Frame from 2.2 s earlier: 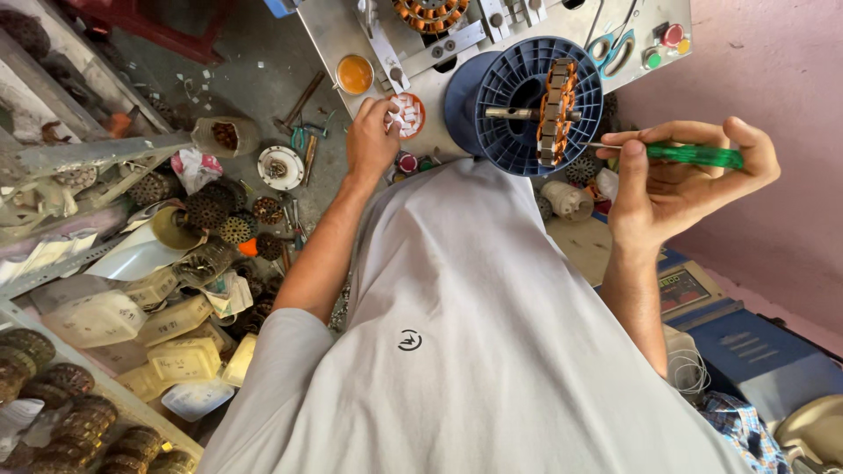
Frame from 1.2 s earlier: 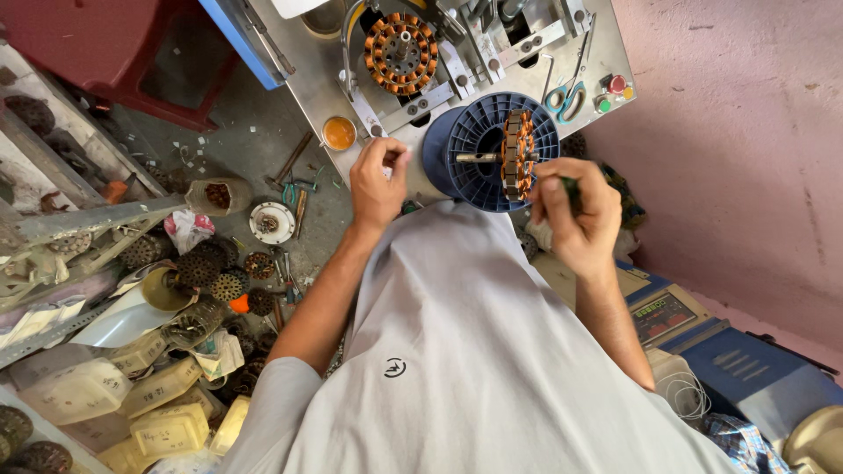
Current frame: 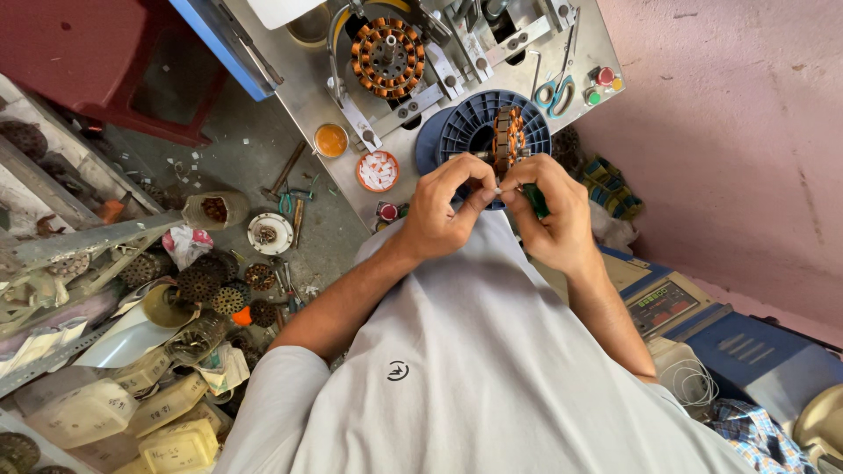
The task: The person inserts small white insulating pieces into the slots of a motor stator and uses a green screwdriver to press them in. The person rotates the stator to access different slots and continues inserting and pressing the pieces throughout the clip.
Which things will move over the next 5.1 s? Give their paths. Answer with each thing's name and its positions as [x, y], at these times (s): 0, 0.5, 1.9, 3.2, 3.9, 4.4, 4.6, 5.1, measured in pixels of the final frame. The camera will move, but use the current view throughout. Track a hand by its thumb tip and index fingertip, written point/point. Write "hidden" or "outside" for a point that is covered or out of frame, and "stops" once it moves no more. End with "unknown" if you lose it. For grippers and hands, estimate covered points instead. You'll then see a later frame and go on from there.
copper-wound motor stator with shaft: [507, 138] [507, 138] [504, 154] [499, 154] [500, 157] [504, 149] [507, 155] [509, 162]
green-handled screwdriver: [533, 198] [543, 192] [544, 193] [561, 143] [549, 134] [571, 138] [607, 129] [569, 197]
small white insulating piece: [498, 190] [505, 187] [520, 165] [517, 162] hidden hidden hidden hidden
left hand: [492, 189]/[486, 186] [499, 191]/[498, 181] [506, 174]/[521, 148] [499, 180]/[519, 134] [499, 177]/[519, 133] [514, 187]/[526, 104] [526, 207]/[531, 124] [523, 208]/[526, 142]
right hand: [505, 192]/[510, 184] [518, 182]/[518, 179] [521, 170]/[531, 168] [523, 161]/[528, 150] [514, 162]/[524, 146] [548, 143]/[563, 103] [627, 115]/[653, 90] [543, 189]/[620, 192]

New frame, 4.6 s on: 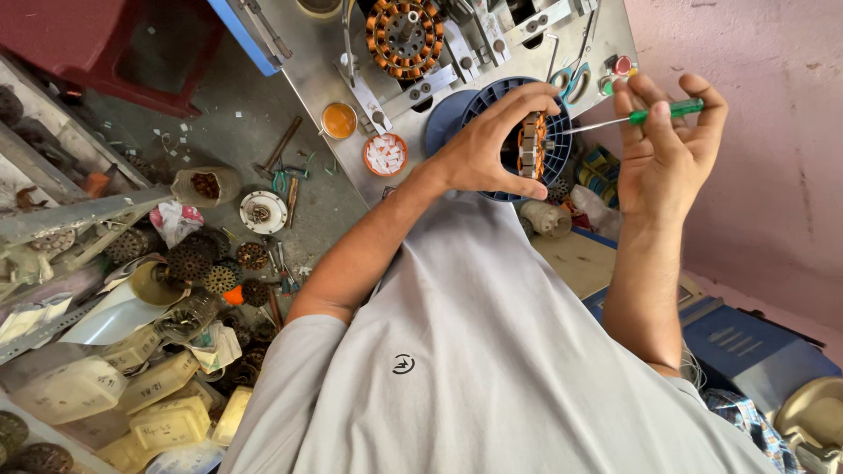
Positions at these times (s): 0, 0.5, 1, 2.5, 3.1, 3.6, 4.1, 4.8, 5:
copper-wound motor stator with shaft: [531, 142] [537, 149] [537, 146] [536, 142] [542, 129] stops
green-handled screwdriver: [635, 118] [598, 189] [554, 205] [582, 144] [638, 160] [619, 161] [620, 163] [561, 180] [571, 183]
left hand: [546, 196]/[557, 109] [541, 198]/[551, 128] [519, 161]/[540, 134] [525, 145]/[545, 124] [402, 153]/[401, 144] [395, 158]/[390, 151] [394, 149]/[391, 144] [499, 160]/[497, 149] [513, 166]/[510, 154]
right hand: [658, 104]/[687, 79] [568, 179]/[656, 187] [539, 183]/[581, 224] [555, 133]/[602, 112] [624, 144]/[672, 135] [603, 145]/[647, 135] [606, 148]/[645, 139] [516, 167]/[526, 152] [523, 168]/[534, 156]

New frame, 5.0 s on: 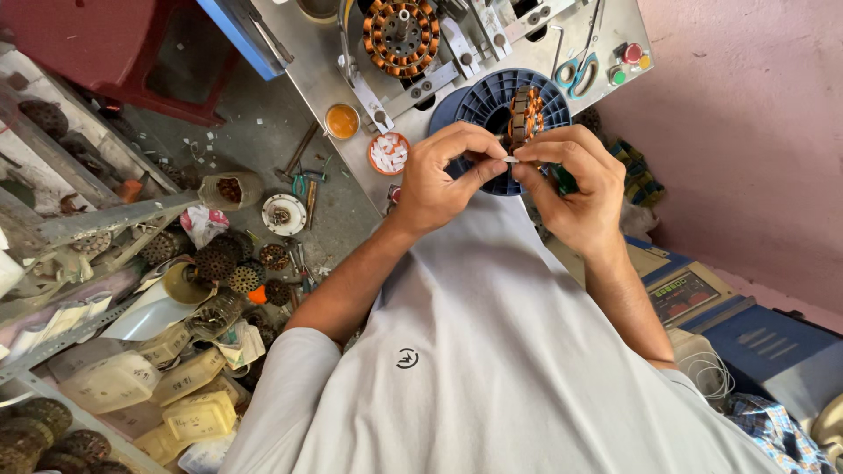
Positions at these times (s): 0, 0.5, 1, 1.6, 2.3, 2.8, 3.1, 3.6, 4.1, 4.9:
copper-wound motor stator with shaft: [526, 117] [526, 117] [526, 117] [526, 117] [528, 136] [524, 137] [522, 139] [521, 140] [518, 140] [523, 135]
green-handled screwdriver: [564, 179] [549, 181] [564, 172] [559, 188] [576, 176] [562, 169] [556, 159] [587, 130] [574, 117] [624, 114]
small white insulating piece: [511, 159] [515, 170] [525, 169] [520, 173] [540, 147] [533, 144] [531, 145] [535, 144] hidden hidden
left hand: [504, 163]/[500, 151] [509, 169]/[505, 165] [517, 172]/[514, 161] [517, 169]/[511, 168] [519, 156]/[542, 123] [518, 154]/[540, 124] [523, 145]/[540, 123] [519, 157]/[540, 114] [515, 161]/[537, 114] [534, 190]/[544, 94]
right hand: [515, 165]/[524, 152] [521, 167]/[528, 163] [538, 167]/[543, 164] [526, 171]/[534, 167] [542, 152]/[551, 149] [540, 152]/[545, 150] [538, 151]/[541, 147] [544, 142]/[547, 130] [532, 139]/[542, 128] [641, 107]/[674, 82]

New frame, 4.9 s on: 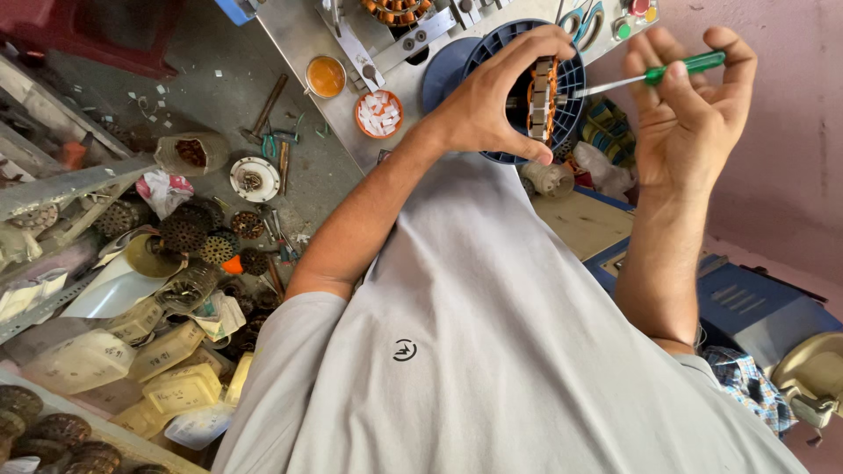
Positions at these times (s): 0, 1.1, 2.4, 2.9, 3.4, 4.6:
green-handled screwdriver: [652, 75] [593, 136] [593, 117] [662, 109] [651, 113] hidden
left hand: [549, 159]/[569, 50] [527, 123]/[553, 83] [530, 101]/[548, 53] [387, 125]/[385, 107] [383, 120]/[380, 114] [430, 96]/[426, 92]
right hand: [674, 67]/[712, 39] [564, 129]/[625, 148] [571, 107]/[628, 102] [641, 93]/[707, 82] [630, 97]/[693, 87] [588, 81]/[577, 52]

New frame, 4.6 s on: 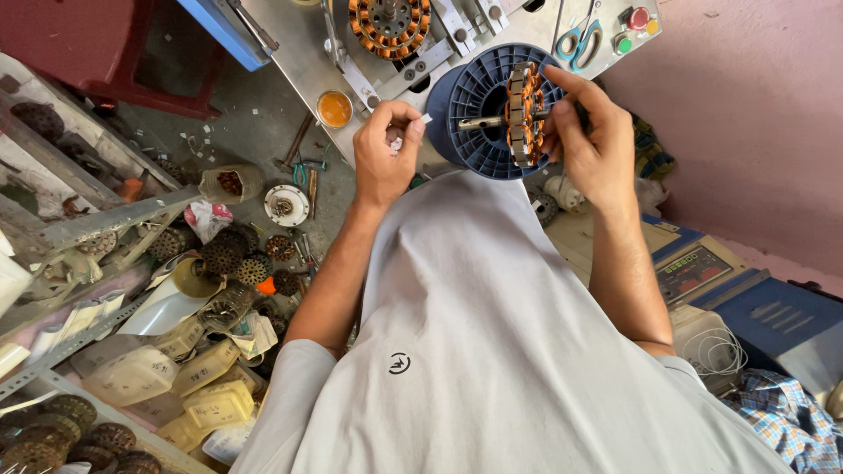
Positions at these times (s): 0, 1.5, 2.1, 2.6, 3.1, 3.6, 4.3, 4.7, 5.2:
green-handled screwdriver: hidden [570, 180] [576, 171] [564, 165] [554, 154] [591, 112] [584, 88] [591, 86] [638, 102]
small white insulating piece: [425, 118] [514, 162] [537, 132] [531, 128] [523, 125] [531, 126] hidden hidden hidden
left hand: [419, 120]/[415, 117] [508, 164]/[503, 156] [510, 135]/[523, 97] [513, 140]/[529, 110] [513, 128]/[534, 107] [516, 130]/[535, 103] [510, 146]/[531, 57] [515, 166]/[531, 57] [540, 167]/[530, 95]
right hand: [560, 97]/[549, 72] [526, 163]/[530, 156] [542, 138]/[551, 128] [535, 133]/[545, 132] [533, 130]/[536, 131] [538, 134]/[544, 117] [530, 125]/[543, 105] [543, 112]/[563, 80] [633, 92]/[682, 66]

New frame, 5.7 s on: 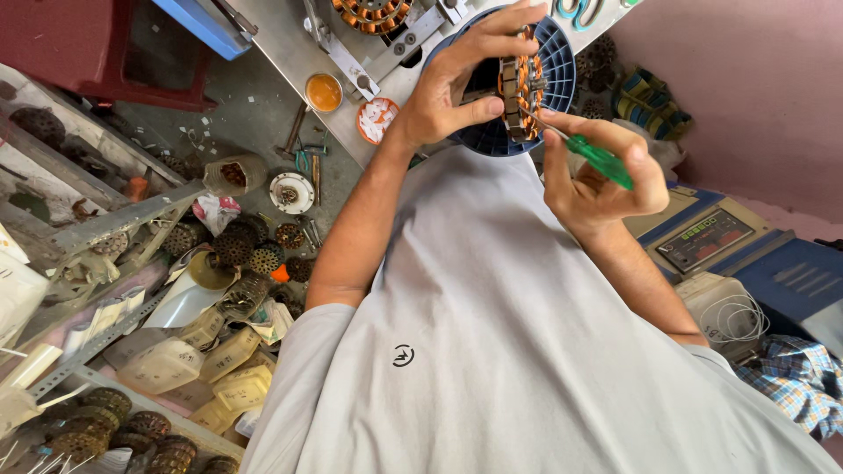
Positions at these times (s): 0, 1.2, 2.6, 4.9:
green-handled screwdriver: [580, 146] [600, 61] hidden [586, 133]
left hand: [504, 111]/[529, 51] [512, 100]/[533, 68] [389, 127]/[386, 116] unknown
right hand: [552, 128]/[631, 149] [574, 60]/[646, 29] [623, 315]/[612, 312] [549, 100]/[552, 93]

